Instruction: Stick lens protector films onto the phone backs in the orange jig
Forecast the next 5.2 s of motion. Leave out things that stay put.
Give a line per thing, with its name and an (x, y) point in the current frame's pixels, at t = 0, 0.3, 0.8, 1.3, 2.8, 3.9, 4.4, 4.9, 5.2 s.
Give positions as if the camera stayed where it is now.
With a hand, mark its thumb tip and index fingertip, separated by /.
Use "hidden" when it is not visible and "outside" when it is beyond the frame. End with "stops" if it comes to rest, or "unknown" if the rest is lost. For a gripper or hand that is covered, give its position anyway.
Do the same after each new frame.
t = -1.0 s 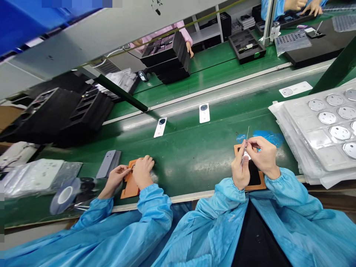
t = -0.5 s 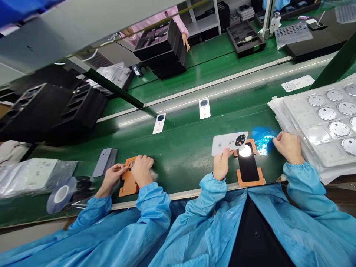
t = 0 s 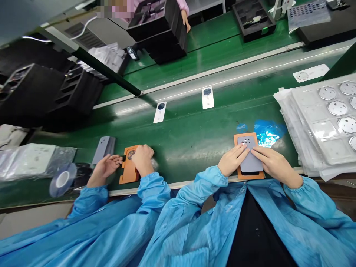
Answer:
white phone back cover: (250, 154) (250, 154) (250, 156) (249, 155) (263, 143) (266, 86) stops
white phone back cover: (207, 97) (207, 97) (207, 97) (207, 97) (207, 97) (207, 97) (212, 93) (198, 94) (187, 95)
left hand: (241, 157)/(248, 150) (241, 154)/(244, 148) (241, 161)/(244, 152) (240, 161)/(246, 152) (248, 150)/(246, 138) (229, 114)/(229, 116) (229, 115)/(230, 117) (229, 114)/(230, 116) (224, 113)/(222, 108)
right hand: (262, 158)/(252, 153) (258, 154)/(249, 146) (260, 159)/(249, 147) (259, 163)/(249, 147) (264, 151)/(258, 144) (229, 100)/(237, 92) (226, 100)/(240, 84) unknown

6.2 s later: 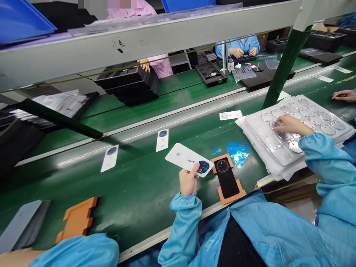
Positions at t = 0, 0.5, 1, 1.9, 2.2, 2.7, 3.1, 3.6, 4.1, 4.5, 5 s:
white phone back cover: (189, 159) (176, 174) (173, 174) (201, 168) (206, 166) (197, 161) (227, 172) stops
round camera lens protector: (275, 125) (266, 132) (223, 165) (221, 166) (221, 166) (221, 166) hidden hidden hidden hidden hidden
left hand: (198, 162)/(197, 162) (190, 170)/(189, 171) (185, 173)/(188, 172) (204, 170)/(210, 161) (209, 169)/(214, 161) (199, 162)/(201, 158) (222, 177)/(228, 168) (220, 176)/(224, 169) (222, 180)/(225, 174) (222, 184)/(224, 176) (222, 187)/(223, 176)
right hand: (275, 130)/(277, 125) (266, 134)/(263, 128) (226, 171)/(222, 169) (213, 163)/(213, 164) (217, 161)/(215, 162) (238, 144)/(243, 150) (238, 166)/(231, 162) (234, 171)/(226, 167) (234, 175)/(224, 166) (237, 179)/(226, 168) (237, 177)/(226, 168)

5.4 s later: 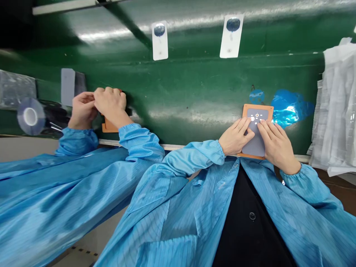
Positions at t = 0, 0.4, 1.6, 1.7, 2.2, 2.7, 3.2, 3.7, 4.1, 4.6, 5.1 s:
white phone back cover: (255, 133) (262, 131) (298, 131) (311, 132) outside (335, 20) stops
white phone back cover: (231, 36) (231, 36) (231, 36) (231, 36) (231, 36) (231, 36) (240, 9) hidden (216, 106) (201, 105) (202, 106)
round camera lens protector: hidden hidden hidden hidden (300, 62) (310, 39) (320, 19) stops
round camera lens protector: hidden hidden hidden hidden hidden hidden hidden hidden outside (340, 103) (257, 120)
left hand: (245, 139)/(250, 133) (248, 136)/(254, 120) (280, 139)/(275, 140) (276, 136)/(267, 138) (263, 88)/(255, 87) (249, 83)/(247, 88) (247, 82)/(245, 88) (249, 98)/(250, 99) (226, 106)/(220, 102) (209, 102)/(211, 96) (193, 100)/(205, 97)
right hand: (264, 141)/(257, 124) (270, 137)/(261, 126) (293, 138)/(286, 134) (284, 138)/(286, 133) (286, 76)/(298, 65) (254, 40)/(272, 29) (248, 47)/(272, 24) (269, 88)/(264, 88) outside (335, 109)/(329, 89) (257, 131)/(250, 125)

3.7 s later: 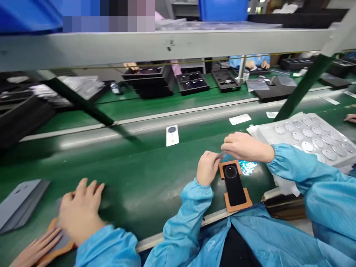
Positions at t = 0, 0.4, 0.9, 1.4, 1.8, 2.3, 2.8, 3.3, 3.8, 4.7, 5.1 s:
white phone back cover: (221, 155) (204, 166) (198, 169) (195, 171) (204, 167) (226, 169) (226, 169) (228, 167) (225, 166) (237, 182) (236, 182)
round camera lens protector: hidden (282, 130) (264, 148) (233, 171) (232, 171) (235, 171) (235, 171) (235, 171) (235, 171) hidden hidden
left hand: (221, 159)/(223, 159) (208, 167)/(204, 167) (198, 168)/(197, 165) (185, 171)/(192, 167) (209, 170)/(207, 171) (224, 175)/(226, 169) (225, 174)/(227, 170) (230, 173)/(229, 166) (223, 173)/(225, 166) (229, 182)/(231, 176) (230, 187)/(231, 182)
right hand: (228, 152)/(226, 152) (281, 129)/(283, 129) (265, 151)/(256, 143) (237, 180)/(231, 177) (235, 176)/(232, 175) (233, 167)/(231, 170) (234, 167)/(231, 169) (234, 165)/(232, 168) (257, 158)/(257, 160) (243, 179)/(234, 172) (245, 184)/(234, 173)

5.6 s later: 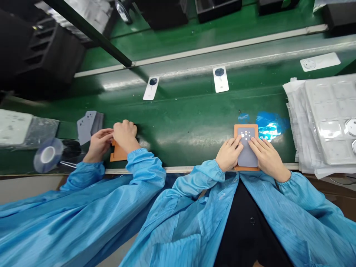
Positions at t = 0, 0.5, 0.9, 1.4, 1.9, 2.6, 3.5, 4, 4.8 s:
white phone back cover: (247, 147) (276, 145) (277, 143) (281, 49) (278, 71) stops
white phone back cover: (221, 79) (221, 79) (221, 79) (221, 79) (221, 79) (223, 75) (194, 115) (202, 97) (204, 118)
round camera lens protector: hidden hidden hidden (261, 60) (268, 70) stops
round camera lens protector: hidden hidden hidden hidden hidden hidden hidden outside (261, 132)
left hand: (237, 151)/(241, 145) (249, 151)/(249, 148) (250, 150)/(250, 149) (228, 103)/(225, 99) (226, 107)/(225, 102) (228, 106)/(227, 111) (230, 111)/(228, 106) (216, 105)/(210, 102) (217, 122)/(215, 120)
right hand: (258, 153)/(247, 142) (277, 147)/(269, 142) (271, 148)/(266, 146) (258, 68)/(259, 70) (225, 85)/(241, 69) (231, 88)/(248, 68) (231, 108)/(231, 109) (354, 148)/(353, 145) (267, 135)/(263, 131)

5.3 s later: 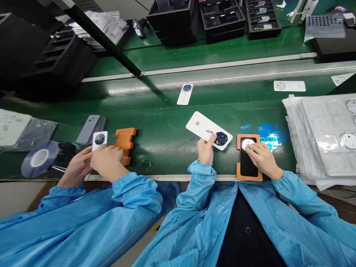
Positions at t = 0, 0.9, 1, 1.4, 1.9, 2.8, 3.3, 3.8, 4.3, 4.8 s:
white phone back cover: (209, 131) (240, 143) (240, 143) (240, 143) (251, 146) (239, 139) (254, 154) (252, 154) (250, 156) (249, 154)
left hand: (215, 134)/(215, 134) (240, 146)/(246, 140) (241, 146)/(245, 140) (240, 145)/(244, 140) (250, 152)/(251, 138) (238, 142)/(241, 136) (245, 155)/(253, 150) (242, 152)/(247, 148) (242, 156)/(246, 151) (241, 159)/(245, 153)
right hand: (250, 152)/(243, 149) (250, 142)/(248, 143) (250, 142)/(248, 143) (250, 142)/(248, 143) (251, 140)/(251, 141) (280, 137)/(280, 138) (266, 158)/(259, 151) (257, 154)/(249, 147) (257, 157)/(249, 148) (258, 161)/(249, 148)

